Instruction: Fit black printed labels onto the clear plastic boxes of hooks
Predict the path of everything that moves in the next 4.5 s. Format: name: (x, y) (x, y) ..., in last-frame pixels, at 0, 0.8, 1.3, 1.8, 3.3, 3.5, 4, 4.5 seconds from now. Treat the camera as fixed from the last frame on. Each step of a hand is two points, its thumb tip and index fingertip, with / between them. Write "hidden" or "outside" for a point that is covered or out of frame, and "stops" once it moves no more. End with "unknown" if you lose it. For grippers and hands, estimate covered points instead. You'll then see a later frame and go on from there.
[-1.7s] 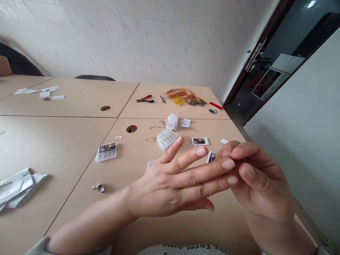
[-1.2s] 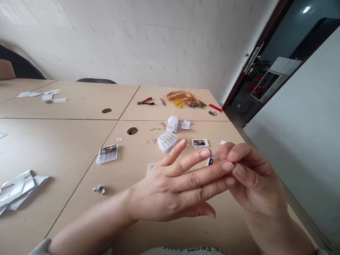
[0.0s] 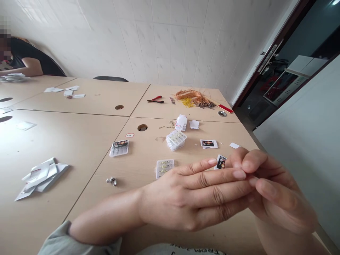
clear plastic box of hooks: (176, 138) (176, 138) (176, 138) (176, 138) (178, 137) (177, 137) (194, 136) (198, 138)
left hand: (225, 207)/(251, 199) (234, 234)/(248, 229) (235, 233)/(247, 230) (227, 244)/(226, 219) (179, 144)/(177, 130) (176, 142)/(178, 126) (192, 148)/(192, 121) (190, 141)/(193, 129)
right hand: (261, 180)/(250, 174) (232, 182)/(230, 179) (228, 180)/(235, 181) (285, 151)/(275, 174) (233, 170)/(234, 146) (227, 168)/(228, 145) (216, 168)/(216, 165) (211, 154)/(211, 149)

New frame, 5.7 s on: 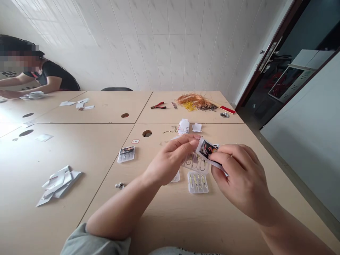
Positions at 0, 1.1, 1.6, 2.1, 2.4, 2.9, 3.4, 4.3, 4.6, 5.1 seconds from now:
clear plastic box of hooks: (195, 161) (195, 158) (198, 165) (205, 148) (204, 144) (205, 142) (203, 136) (201, 132) (202, 134) (203, 149)
black printed label: (209, 152) (214, 156) (220, 160) (258, 145) (252, 146) (231, 152) (214, 154) (213, 151) (212, 150) (223, 153)
white label backing paper: hidden (222, 169) (213, 150) (266, 163) (265, 166) (228, 158) (218, 167) (215, 167) (217, 167) (227, 175)
left hand: (198, 139)/(204, 143) (207, 138)/(207, 148) (210, 140)/(210, 153) (208, 150)/(201, 125) (204, 147)/(206, 138) (204, 138)/(200, 129) (206, 142)/(205, 147) (204, 138)/(203, 145) (204, 138)/(202, 145) (204, 145)/(202, 122)
right hand: (220, 156)/(210, 162) (210, 145)/(206, 145) (221, 149)/(218, 151) (266, 138)/(276, 133) (261, 141)/(270, 136) (230, 139)/(236, 130) (212, 147)/(215, 141) (212, 148)/(210, 146) (212, 148)/(211, 147) (223, 155)/(216, 145)

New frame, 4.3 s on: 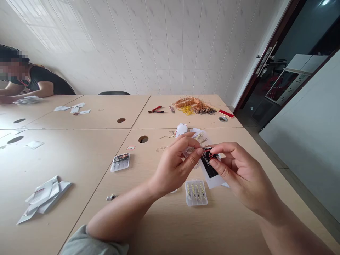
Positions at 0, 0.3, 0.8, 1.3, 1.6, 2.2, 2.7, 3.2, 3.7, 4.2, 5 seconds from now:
clear plastic box of hooks: (199, 140) (200, 142) (202, 158) (206, 161) (203, 164) (201, 165) (200, 164) (200, 164) (201, 164) (200, 161) (191, 164)
black printed label: (211, 163) (211, 162) (222, 167) (223, 172) (220, 173) (219, 175) (218, 175) (218, 174) (219, 174) (216, 170) (202, 163)
white label backing paper: (215, 181) (216, 180) (228, 192) (226, 197) (223, 198) (221, 201) (220, 200) (220, 199) (220, 199) (217, 195) (210, 186)
left hand: (202, 148)/(201, 155) (202, 148)/(200, 155) (201, 157)/(199, 131) (202, 154)/(213, 140) (206, 163)/(215, 148) (207, 162)/(215, 148) (207, 161)/(215, 149) (207, 162)/(215, 149) (209, 162)/(215, 150) (203, 155)/(209, 146) (190, 146)/(194, 139)
right hand: (210, 158)/(209, 156) (211, 158)/(210, 158) (222, 168)/(214, 157) (226, 177)/(217, 157) (225, 175)/(214, 157) (226, 177)/(213, 160) (223, 176)/(212, 158) (224, 174)/(213, 157) (223, 175)/(210, 158) (219, 179)/(211, 156) (216, 181)/(210, 170)

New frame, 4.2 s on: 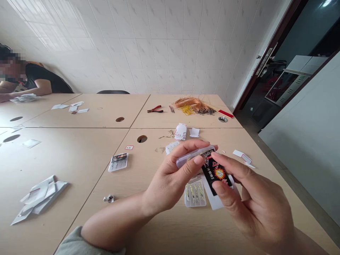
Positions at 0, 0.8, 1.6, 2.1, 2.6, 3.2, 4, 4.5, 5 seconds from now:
clear plastic box of hooks: (199, 163) (189, 166) (180, 158) (172, 151) (181, 156) (179, 156) (196, 181) (202, 191) (203, 183)
black printed label: (215, 172) (201, 165) (190, 153) (179, 144) (191, 149) (187, 148) (206, 169) (212, 179) (213, 170)
white label backing paper: (215, 199) (208, 189) (203, 184) (210, 193) (204, 183) (197, 170) hidden hidden hidden
left hand: (202, 156)/(208, 148) (188, 147)/(192, 140) (175, 137)/(180, 131) (164, 128)/(168, 122) (174, 133)/(182, 127) (166, 133)/(175, 123) (221, 228)/(212, 145) (229, 222)/(229, 170) (224, 204)/(223, 159)
right hand: (218, 182)/(209, 158) (214, 183)/(209, 172) (215, 188)/(204, 166) (219, 178)/(208, 182) (217, 172)/(198, 162) (213, 180)/(211, 166) (220, 174)/(230, 165) (226, 170)/(223, 164) (222, 157)/(222, 166)

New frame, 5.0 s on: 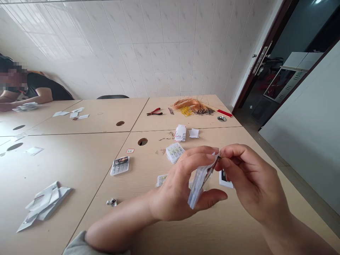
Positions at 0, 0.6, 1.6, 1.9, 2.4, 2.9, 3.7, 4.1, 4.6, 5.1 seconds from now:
clear plastic box of hooks: (202, 182) (199, 181) (195, 174) (194, 173) (194, 169) (195, 165) (195, 161) (194, 159) (192, 157) (189, 149)
black printed label: (211, 169) (209, 168) (209, 160) (209, 160) (208, 160) (207, 160) (207, 160) (206, 160) (207, 160) (219, 157)
left hand: (224, 202)/(219, 158) (219, 192)/(214, 156) (198, 172)/(210, 153) (196, 171)/(209, 152) (197, 168)/(209, 149) (195, 164)/(209, 147) (198, 161)/(207, 143) (198, 161)/(207, 142) (192, 156)/(200, 137) (202, 158)/(200, 131)
right hand: (220, 156)/(220, 165) (219, 162)/(219, 169) (216, 162)/(215, 169) (216, 162)/(214, 167) (215, 162)/(213, 170) (214, 163)/(213, 172) (216, 162)/(215, 173) (215, 162)/(214, 174) (219, 165)/(218, 176) (221, 154)/(224, 159)

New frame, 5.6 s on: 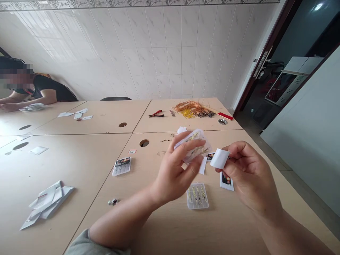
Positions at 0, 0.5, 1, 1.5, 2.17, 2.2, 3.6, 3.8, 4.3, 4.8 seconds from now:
clear plastic box of hooks: (192, 145) (190, 142) (190, 147) (192, 149) (198, 161) (198, 162) (204, 163) (203, 162) (198, 168) (198, 169)
black printed label: (219, 159) (204, 157) (206, 156) (208, 162) (219, 174) (218, 175) (211, 177) stops
left hand: (201, 158)/(206, 146) (196, 151)/(195, 156) (198, 155)/(199, 157) (202, 161)/(202, 164) (206, 170)/(213, 147) (206, 171)/(213, 146) (202, 176)/(210, 145) (201, 174)/(212, 146) (201, 173)/(216, 148) (202, 175)/(217, 150)
right hand: (215, 158)/(227, 160) (208, 161)/(214, 171) (221, 164)/(224, 162) (213, 166)/(211, 167) (225, 173)/(219, 164) (224, 173)/(218, 165) (217, 176)/(209, 167) stops

